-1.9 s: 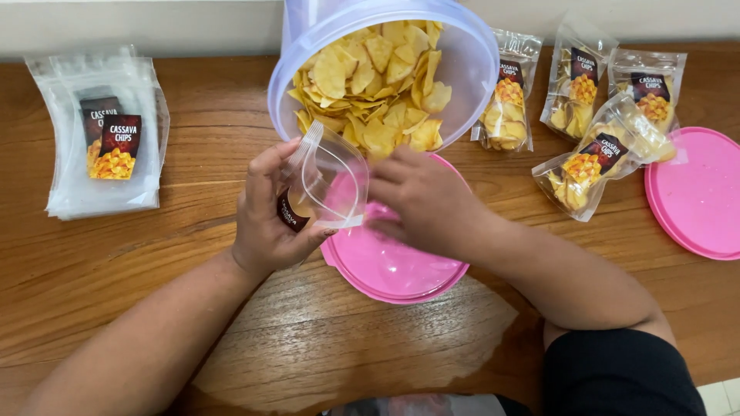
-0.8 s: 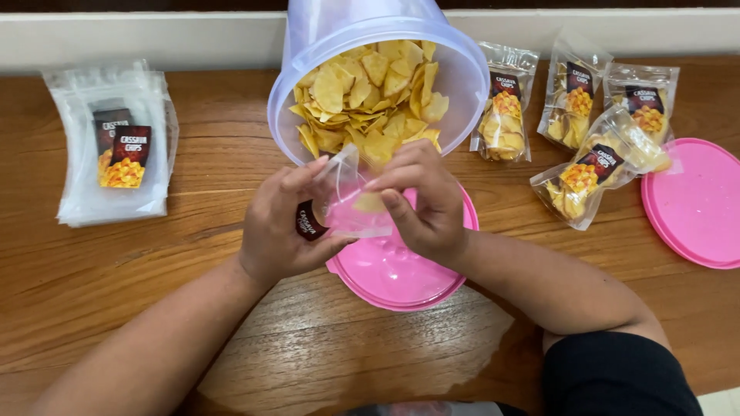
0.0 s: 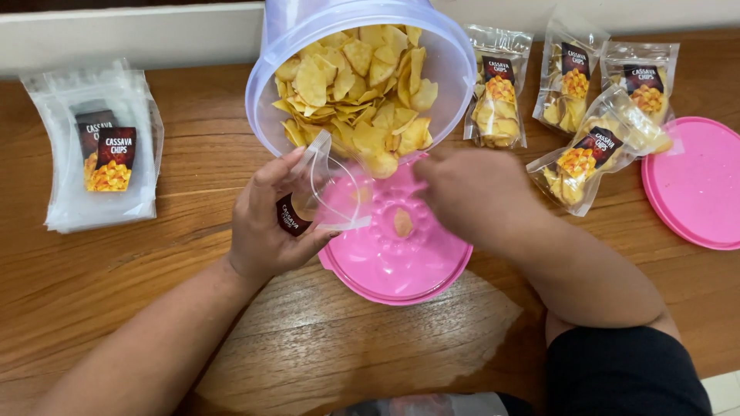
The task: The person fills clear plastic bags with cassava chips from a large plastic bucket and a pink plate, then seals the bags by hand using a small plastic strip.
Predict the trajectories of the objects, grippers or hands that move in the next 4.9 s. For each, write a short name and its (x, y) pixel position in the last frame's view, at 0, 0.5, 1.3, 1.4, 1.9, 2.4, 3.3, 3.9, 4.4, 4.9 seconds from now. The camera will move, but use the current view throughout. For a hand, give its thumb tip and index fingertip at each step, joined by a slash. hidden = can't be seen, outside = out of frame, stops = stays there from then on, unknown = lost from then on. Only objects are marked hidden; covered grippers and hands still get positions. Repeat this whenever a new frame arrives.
clear cassava chips bag: (314, 194) (312, 197) (302, 232) (319, 245) (297, 249) (281, 222) (325, 239) (320, 207) (329, 230) (328, 240)
oval yellow cassava chip: (402, 222) (394, 214) (370, 192) (359, 206) (347, 225) hidden hidden hidden hidden hidden
left hand: (343, 232)/(298, 156) (333, 238)/(293, 156) (280, 242)/(339, 188) (311, 277)/(356, 209) (290, 223)/(348, 218) (265, 188)/(331, 213) (354, 282)/(319, 183) (347, 234)/(314, 157) (342, 248)/(339, 181) (344, 271)/(344, 199)
right hand: (415, 184)/(421, 191) (400, 210)/(398, 214) (382, 200)/(389, 188) (375, 211)/(379, 202) (371, 206)/(350, 203) (371, 170)/(368, 162) (353, 211)/(356, 199) (352, 212)/(352, 200) (342, 244)/(322, 237) (420, 146)/(425, 176)

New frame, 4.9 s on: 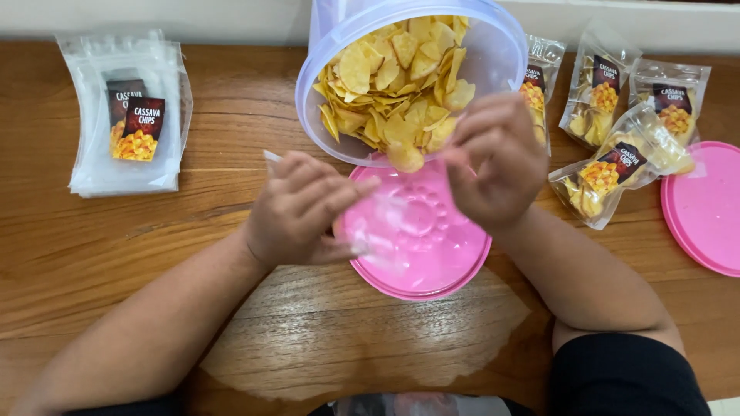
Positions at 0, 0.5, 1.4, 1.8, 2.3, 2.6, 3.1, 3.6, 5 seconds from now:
clear cassava chips bag: (356, 225) (369, 254) (368, 234) (367, 236) (369, 229) stops
large curved yellow cassava chip: (405, 157) (400, 155) (380, 157) (380, 164) (387, 143) (390, 142) (393, 141) (416, 145) (395, 163)
left hand: (369, 258)/(376, 187) (375, 278)/(393, 218) (369, 265)/(382, 193) (366, 267)/(382, 196) (371, 262)/(381, 193) (366, 262)/(377, 193) (369, 261)/(377, 192) (369, 261)/(377, 190) (374, 258)/(380, 189)
right hand: (459, 140)/(460, 171) (381, 165)/(407, 142) (375, 166)/(382, 160) (373, 160)/(382, 164) (379, 161)/(387, 141) (384, 155)/(408, 156) (381, 154)/(380, 142) (405, 148)/(408, 141) (389, 153)/(395, 154)

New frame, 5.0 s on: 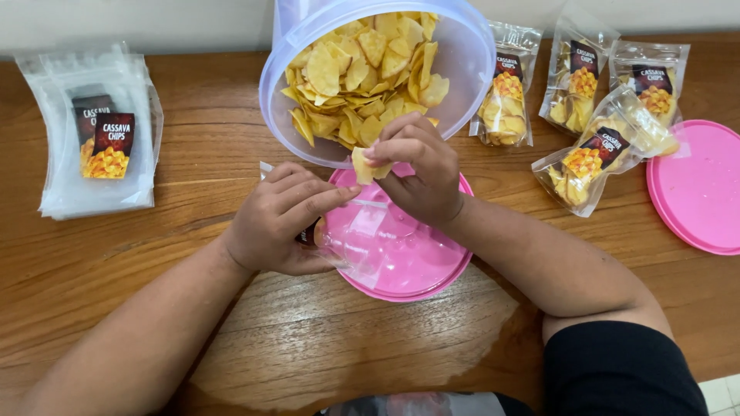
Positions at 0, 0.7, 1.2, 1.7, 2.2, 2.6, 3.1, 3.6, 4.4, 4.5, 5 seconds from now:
clear cassava chips bag: (345, 235) (347, 251) (347, 256) (345, 247) (345, 246) (341, 246) (342, 246) (348, 243) stops
large curved yellow cassava chip: (369, 165) (411, 214) (401, 214) (425, 288) (425, 277) (421, 267) (422, 266) (429, 251) (367, 180) (361, 174) (335, 145)
left hand: (353, 265)/(355, 194) (344, 273)/(359, 208) (348, 277)/(360, 214) (349, 266)/(364, 204) (353, 263)/(365, 204) (348, 265)/(354, 209) (351, 261)/(355, 207) (351, 262)/(363, 202) stops
right hand: (363, 155)/(369, 156) (432, 241)/(344, 165) (420, 232)/(351, 176) (400, 250)/(371, 248) (379, 242)/(386, 243) (380, 212)/(334, 214) (380, 214)/(338, 221) (401, 198)/(396, 223) (352, 177)/(348, 191) (352, 177)/(371, 201) (369, 162)/(356, 151)

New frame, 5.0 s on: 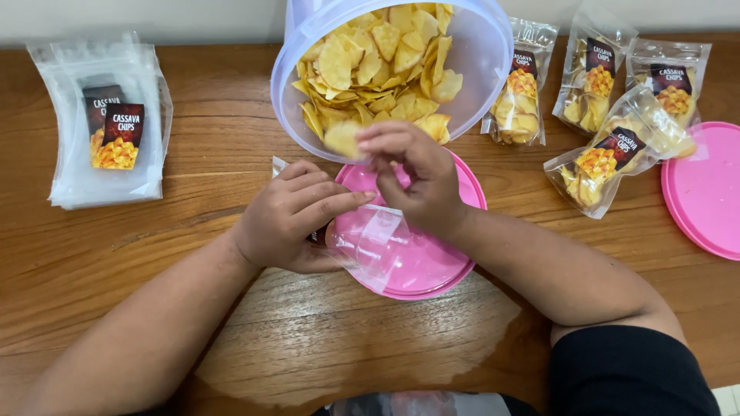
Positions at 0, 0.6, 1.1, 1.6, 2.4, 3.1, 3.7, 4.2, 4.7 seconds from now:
clear cassava chips bag: (355, 237) (354, 235) (354, 234) (354, 235) (352, 234) (352, 237) (352, 237) (350, 242) (344, 224)
large curved yellow cassava chip: (345, 140) (357, 158) (367, 146) (371, 148) (354, 149) (366, 145) (369, 143) (374, 145) (389, 146)
left hand: (359, 264)/(368, 198) (358, 261)/(368, 197) (360, 261)/(369, 196) (360, 262)/(369, 195) (358, 264)/(369, 196) (359, 266)/(370, 198) (358, 267)/(369, 198) (350, 274)/(365, 200) (356, 265)/(357, 186)
right hand: (379, 159)/(366, 146) (378, 149)/(383, 137) (387, 146)/(403, 142) (377, 161)/(398, 167) (357, 174)/(368, 119) (356, 178)/(377, 120) (360, 174)/(382, 117) (362, 180)/(388, 119) (385, 174)/(390, 112)

